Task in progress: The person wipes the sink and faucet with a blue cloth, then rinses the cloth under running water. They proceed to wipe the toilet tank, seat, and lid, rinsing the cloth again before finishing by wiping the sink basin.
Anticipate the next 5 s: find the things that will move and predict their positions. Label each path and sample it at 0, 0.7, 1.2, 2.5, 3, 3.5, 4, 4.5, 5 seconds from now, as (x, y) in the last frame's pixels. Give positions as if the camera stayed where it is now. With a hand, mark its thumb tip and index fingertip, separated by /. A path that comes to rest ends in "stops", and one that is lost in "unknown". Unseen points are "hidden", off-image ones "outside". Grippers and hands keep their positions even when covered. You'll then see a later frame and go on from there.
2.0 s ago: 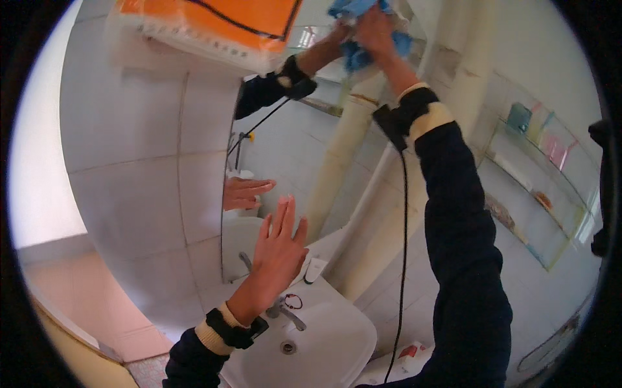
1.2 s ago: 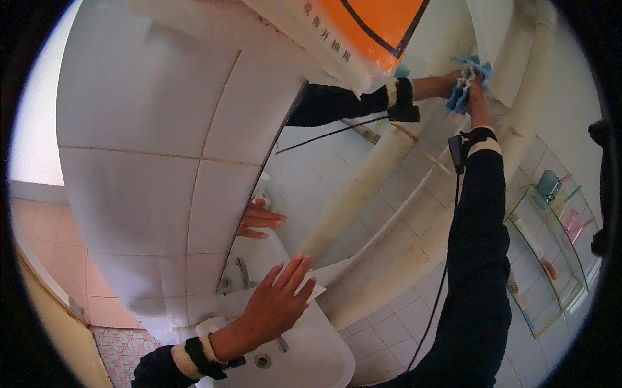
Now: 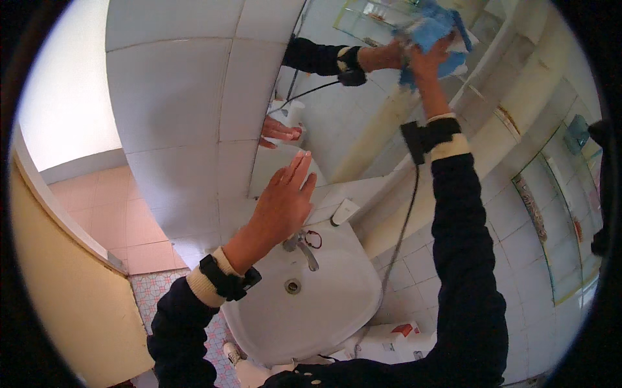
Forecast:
blue and white cloth: (439, 41) (317, 73) (311, 165) (247, 154) (315, 279) (269, 198) (234, 211) (229, 231) (261, 274)
white soap pump bottle: hidden hidden (237, 230) (237, 230) (237, 230) (237, 224) (218, 245) (198, 231) (229, 230)
left hand: (307, 206)/(310, 178) (277, 212)/(275, 193) (259, 227)/(255, 216) (208, 221)/(211, 208) (279, 287)/(281, 273) (240, 240)/(227, 213) (224, 259)/(208, 238) (207, 247)/(187, 224) (235, 245)/(220, 225)
right hand: (403, 43)/(437, 32) (288, 102)/(298, 77) (305, 179)/(307, 160) (269, 134)/(254, 134) (339, 264)/(318, 255) (261, 216)/(261, 204) (230, 220)/(231, 212) (225, 248)/(224, 241) (268, 278)/(266, 273)

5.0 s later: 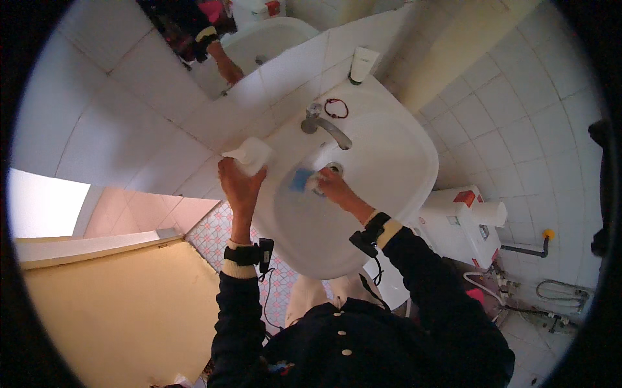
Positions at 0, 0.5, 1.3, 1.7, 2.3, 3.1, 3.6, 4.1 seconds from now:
blue and white cloth: (307, 180) (332, 159) (341, 167) (343, 171) (345, 171) (347, 171) (347, 166) (347, 159)
left hand: (264, 169)/(238, 157) (268, 167)/(237, 153) (321, 155)/(330, 152) (327, 152)/(334, 153) (324, 157)/(335, 156) (332, 152)/(343, 151) (339, 153)/(342, 148) (333, 145)/(342, 140)
right hand: (315, 182)/(311, 177) (347, 146)/(333, 146) (345, 152)/(343, 149) (338, 153)/(339, 151) (334, 163)/(336, 159) (344, 149)/(345, 152) (315, 121)/(315, 109) (322, 120)/(311, 110)

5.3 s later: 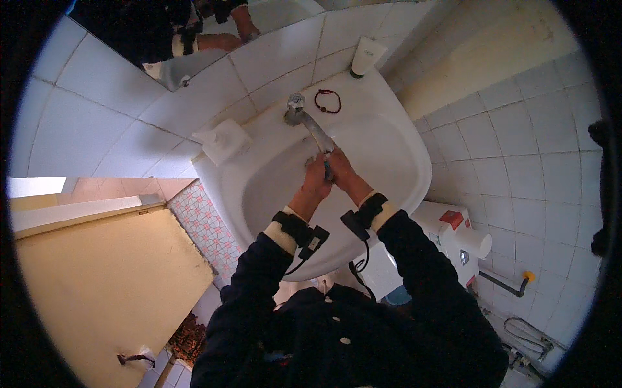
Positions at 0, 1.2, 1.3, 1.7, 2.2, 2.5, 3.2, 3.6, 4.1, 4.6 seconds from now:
blue and white cloth: (327, 169) (331, 158) (328, 170) (326, 169) (328, 161) (329, 158) (321, 166) (319, 167) (313, 155) (357, 208)
chrome faucet knob: (296, 102) (296, 102) (296, 102) (296, 102) (295, 102) (293, 102) (336, 88) stops
left hand: (316, 152)/(322, 153) (323, 154)/(325, 152) (325, 156)/(325, 152) (318, 149)/(320, 150) (328, 151)/(327, 146) (316, 147)/(322, 152) (310, 149)/(327, 157) (303, 154)/(326, 173) (297, 149)/(318, 178) (307, 160)/(322, 182)
right hand: (319, 153)/(312, 152) (322, 160)/(315, 153) (330, 152)/(319, 149) (330, 115)/(325, 94) (301, 113)/(291, 98) (291, 110)/(296, 96) (322, 165)/(328, 158) (319, 170)/(323, 162) (308, 155)/(309, 160) (318, 161)/(315, 166)

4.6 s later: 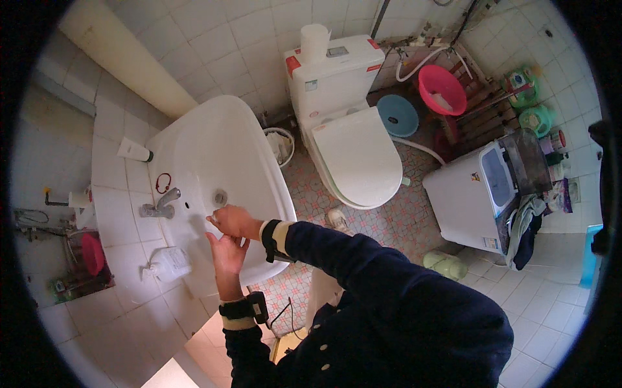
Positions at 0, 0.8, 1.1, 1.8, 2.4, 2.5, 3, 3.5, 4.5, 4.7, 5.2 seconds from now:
blue and white cloth: (255, 196) (346, 150) (396, 117) (396, 100) (368, 50) (360, 48) (368, 53) (348, 54) (340, 69) (370, 53) (381, 87)
white toilet paper roll: (314, 45) (314, 45) (314, 45) (314, 45) (314, 45) (314, 45) (314, 45) (316, 35) (297, 34) (308, 36) (305, 40)
left hand: (207, 230)/(233, 219) (336, 149)/(334, 146) (387, 110)/(374, 104) (393, 93)/(394, 91) (326, 101)/(323, 99) (316, 90)/(310, 87) (305, 81)/(297, 76) (323, 58)/(297, 44) (306, 48)/(280, 42) (321, 49)/(296, 40) (314, 51)/(284, 44)
right hand: (208, 222)/(218, 222) (349, 133)/(339, 138) (403, 109)/(391, 109) (394, 95)/(384, 92) (355, 60)/(357, 47) (347, 59)/(348, 46) (363, 59)/(359, 50) (348, 65)/(342, 51) (343, 81)/(338, 67) (368, 56)/(367, 45) (396, 82)/(388, 81)

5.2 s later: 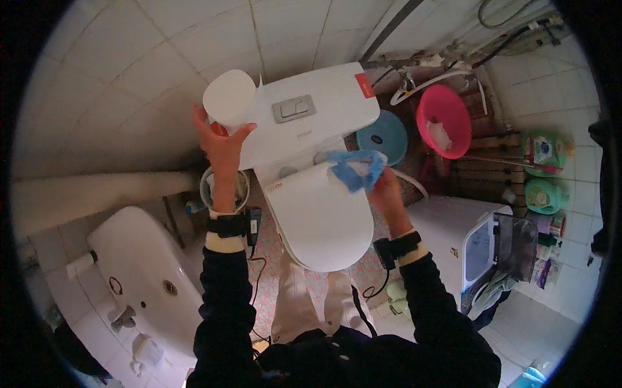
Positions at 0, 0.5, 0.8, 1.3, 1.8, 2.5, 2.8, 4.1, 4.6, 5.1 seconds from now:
blue and white cloth: (356, 169) (359, 167) (347, 148) (318, 159) (279, 176) (269, 182) (251, 182) (270, 180) (248, 196) (259, 179)
white toilet paper roll: (232, 99) (190, 102) stops
left hand: (247, 121)/(200, 107) (244, 210)/(228, 207) (253, 220)/(239, 217) (255, 223)/(243, 221) (248, 226)/(238, 224) stops
right hand: (381, 165)/(369, 156) (371, 156)/(362, 152) (335, 154)/(337, 152) (304, 171)/(306, 172) (264, 189)/(267, 186) (254, 192)/(257, 191) (260, 193)/(258, 186) (267, 185)/(268, 184) (260, 191)/(258, 189) (267, 181)/(264, 180)

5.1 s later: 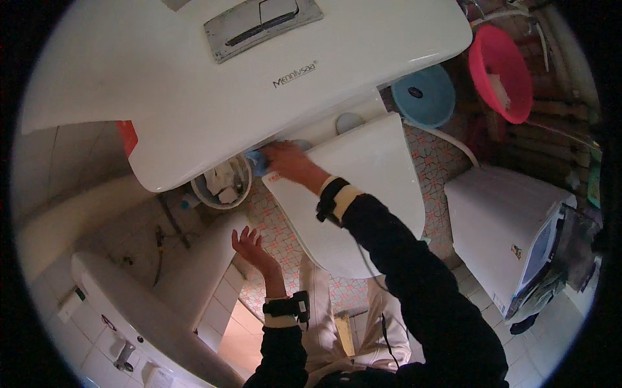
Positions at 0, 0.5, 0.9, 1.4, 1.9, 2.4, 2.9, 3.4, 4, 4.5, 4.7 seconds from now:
blue and white cloth: (259, 160) (325, 129) (364, 110) (406, 102) (367, 156) (350, 142) (403, 109) (359, 117) (271, 218) (389, 223) (337, 207)
left hand: (244, 235)/(235, 230) (243, 236)/(236, 231) (248, 233)/(241, 228) (244, 233)/(237, 227) (250, 232)/(242, 225) (259, 229)/(251, 222) (249, 248)/(241, 242) (260, 269)/(252, 263) (262, 293)/(255, 283) (275, 293)/(267, 283) (279, 293)/(271, 282)
right hand: (270, 163)/(266, 162) (342, 130)/(336, 129) (378, 113)/(376, 113) (413, 114)/(408, 103) (381, 152)/(396, 130) (354, 159)/(349, 140) (395, 106)/(396, 100) (362, 128)/(362, 113) (283, 234)/(271, 227) (381, 233)/(383, 220) (337, 224)/(337, 210)

